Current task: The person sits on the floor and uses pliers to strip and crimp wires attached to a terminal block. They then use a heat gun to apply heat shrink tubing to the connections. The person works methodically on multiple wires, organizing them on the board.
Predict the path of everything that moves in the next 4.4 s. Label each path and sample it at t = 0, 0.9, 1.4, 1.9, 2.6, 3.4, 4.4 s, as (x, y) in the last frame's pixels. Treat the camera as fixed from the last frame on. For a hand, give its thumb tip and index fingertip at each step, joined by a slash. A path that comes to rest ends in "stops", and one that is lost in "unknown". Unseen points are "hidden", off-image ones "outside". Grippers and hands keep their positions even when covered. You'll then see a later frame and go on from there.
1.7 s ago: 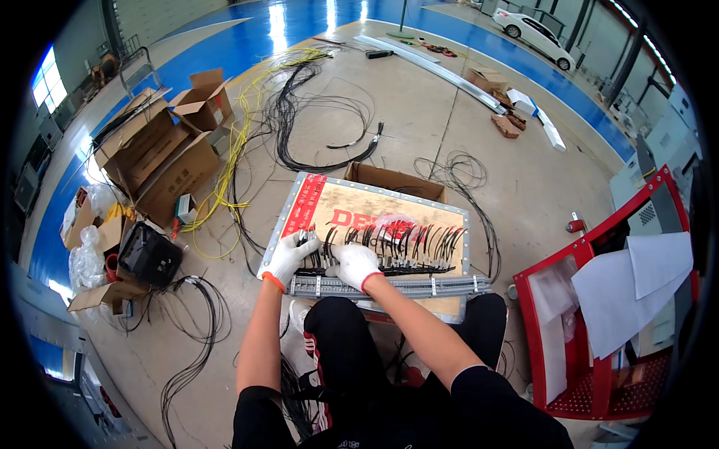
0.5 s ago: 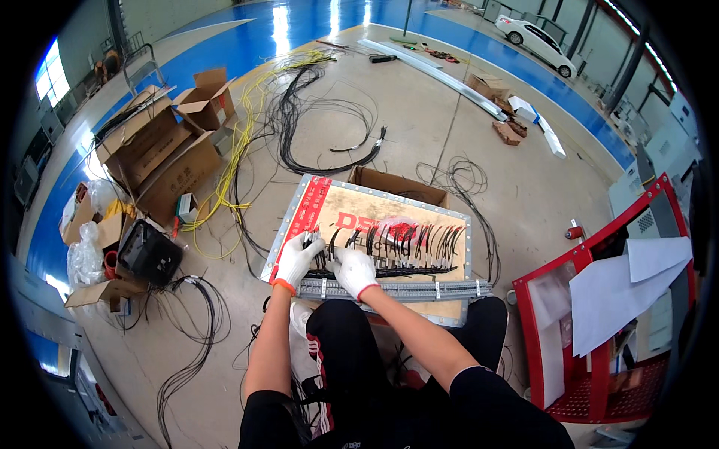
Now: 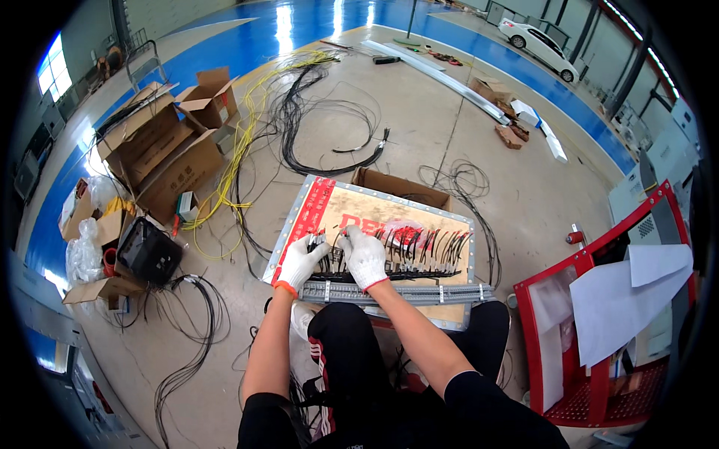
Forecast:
right hand: (343, 238)/(349, 232) (329, 270)/(342, 267) (331, 257)/(344, 259) (330, 241)/(339, 243) (357, 265)/(364, 259) (367, 244)/(379, 233) (356, 246)/(361, 240)

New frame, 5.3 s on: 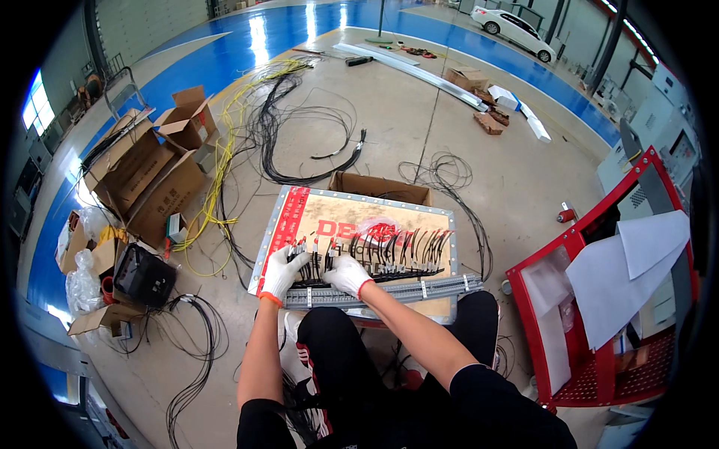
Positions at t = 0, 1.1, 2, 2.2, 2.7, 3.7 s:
left hand: (306, 256)/(305, 253) (309, 256)/(306, 256) (342, 275)/(342, 265) (350, 277)/(342, 272) (351, 269)/(344, 264) (352, 253)/(349, 245)
right hand: (324, 275)/(333, 275) (318, 253)/(323, 245) (346, 274)/(358, 267) (352, 273)/(361, 268) (360, 273)/(366, 269) (360, 272)/(366, 267)

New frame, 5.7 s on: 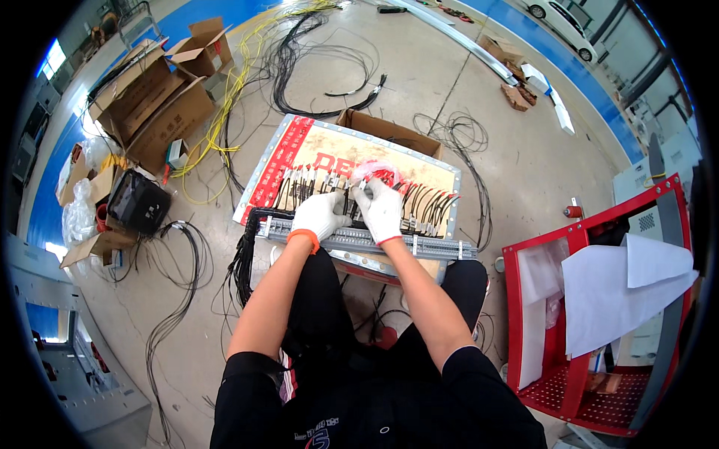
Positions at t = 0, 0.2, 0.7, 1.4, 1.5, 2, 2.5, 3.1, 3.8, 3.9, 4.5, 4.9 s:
left hand: (347, 222)/(337, 208) (351, 219)/(344, 202) (359, 205)/(356, 202) (360, 206)/(355, 197) (363, 211)/(356, 201) (362, 191)/(364, 181) (357, 220)/(360, 210) (360, 228)/(359, 225) (374, 215)/(375, 213) (380, 210)/(378, 214) (380, 207)/(372, 196) (384, 194)/(386, 183)
right hand: (354, 189)/(361, 191) (354, 184)/(358, 175) (384, 213)/(382, 204) (368, 222)/(374, 214) (368, 221)/(375, 216) (366, 218)/(376, 214) (368, 215)/(376, 213) (373, 187)/(378, 184) (392, 213)/(394, 208) (403, 213)/(405, 210) (391, 217)/(396, 220) (391, 221)/(395, 225)

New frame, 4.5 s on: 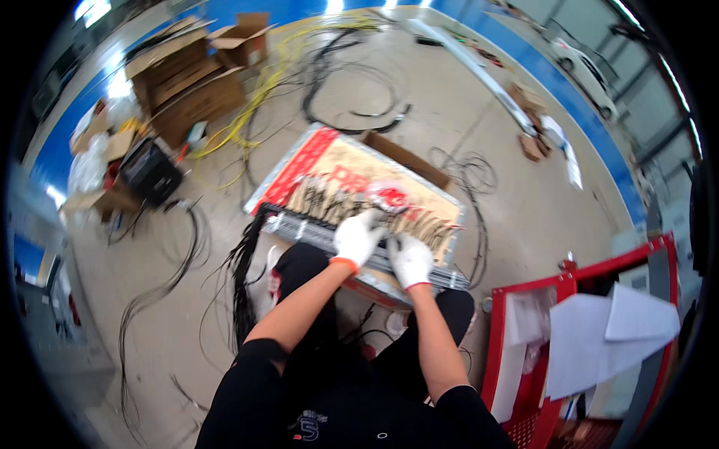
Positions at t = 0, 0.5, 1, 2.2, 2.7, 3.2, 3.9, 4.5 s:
left hand: (384, 227)/(379, 216) (391, 215)/(394, 206) (374, 227)/(375, 205) (379, 242)/(372, 235) (380, 242)/(371, 237) (375, 236)/(371, 231) (374, 235)/(372, 228) (388, 247)/(377, 233)
right hand: (392, 239)/(396, 242) (392, 243)/(395, 247) (393, 241)/(395, 242) (389, 233)/(397, 230) (403, 223)/(411, 223) (386, 244)/(395, 231) (396, 226)/(400, 220) (412, 227)/(413, 214)

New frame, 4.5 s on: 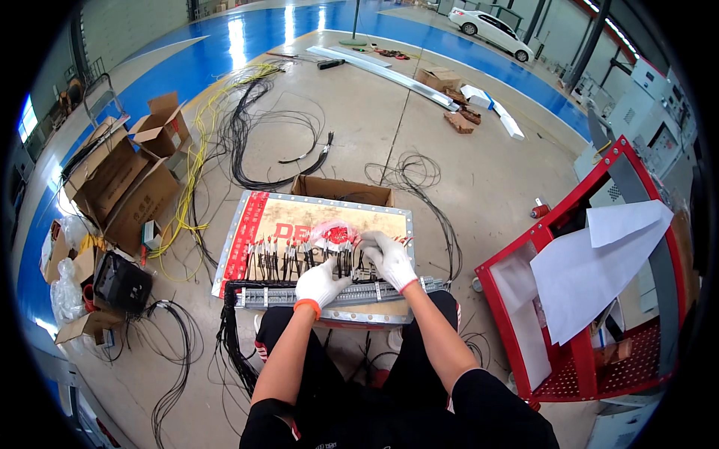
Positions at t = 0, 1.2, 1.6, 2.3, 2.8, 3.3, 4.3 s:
left hand: (350, 279)/(336, 270) (345, 265)/(336, 262) (344, 268)/(336, 262) (354, 272)/(347, 266) (358, 274)/(348, 261) (357, 276)/(348, 263) (351, 269)/(347, 270)
right hand: (363, 253)/(360, 240) (347, 271)/(357, 262) (355, 251)/(359, 243) (359, 272)/(365, 268) stops

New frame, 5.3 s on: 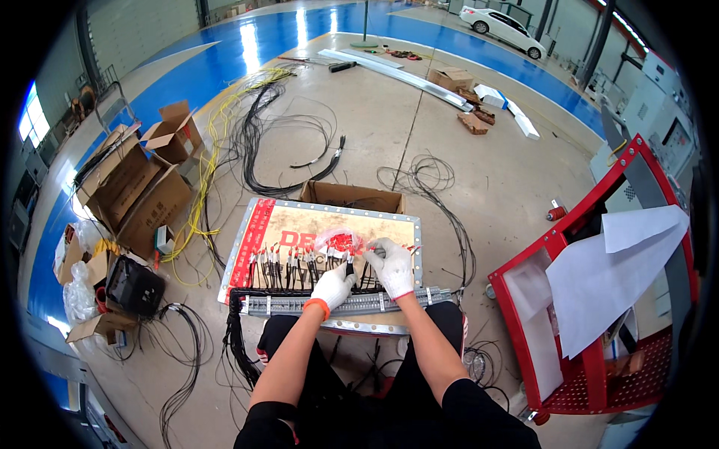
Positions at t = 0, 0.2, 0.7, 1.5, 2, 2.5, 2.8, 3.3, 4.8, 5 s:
left hand: (353, 276)/(348, 272) (360, 281)/(354, 275) (362, 286)/(363, 279) (347, 268)/(340, 266) (345, 271)/(336, 263) (375, 301)/(366, 290) (378, 300)/(366, 290) (379, 299)/(366, 293) (372, 279)/(371, 271) (369, 267)/(371, 261)
right hand: (365, 254)/(371, 250) (371, 250)/(375, 243) (390, 268)/(388, 268) (372, 277)/(375, 275) (364, 281)/(372, 276) (366, 272)/(375, 266) (367, 272)/(374, 270) (380, 252)/(381, 245) (381, 282)/(381, 278) (378, 284)/(381, 277)

